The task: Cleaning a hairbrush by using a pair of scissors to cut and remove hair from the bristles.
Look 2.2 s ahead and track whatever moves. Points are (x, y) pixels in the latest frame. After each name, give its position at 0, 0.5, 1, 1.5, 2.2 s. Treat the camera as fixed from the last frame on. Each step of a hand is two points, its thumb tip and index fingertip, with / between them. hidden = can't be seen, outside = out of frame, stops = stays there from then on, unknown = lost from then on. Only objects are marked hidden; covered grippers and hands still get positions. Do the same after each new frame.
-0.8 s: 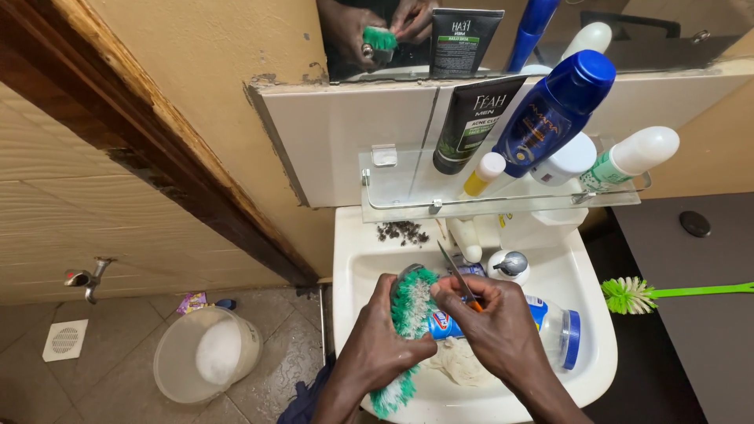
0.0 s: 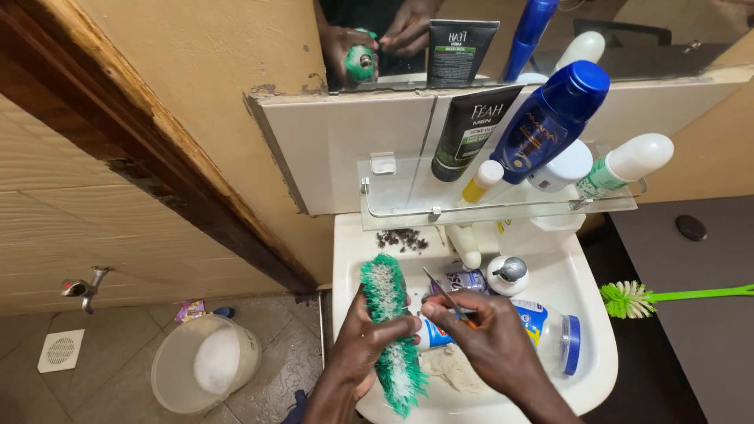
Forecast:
green and white bristled brush: (392, 333) (397, 332) (397, 327) (393, 327) (388, 316)
orange-handled scissors: (450, 300) (460, 284) (435, 298) (453, 275) (453, 302)
left hand: (416, 325)/(398, 286) (418, 324)/(399, 277) (410, 328)/(394, 281) (409, 322)/(389, 281) (388, 307)/(381, 271)
right hand: (430, 310)/(427, 307) (449, 290)/(446, 313) (404, 302)/(408, 296) (430, 279)/(420, 287) (424, 301)/(422, 308)

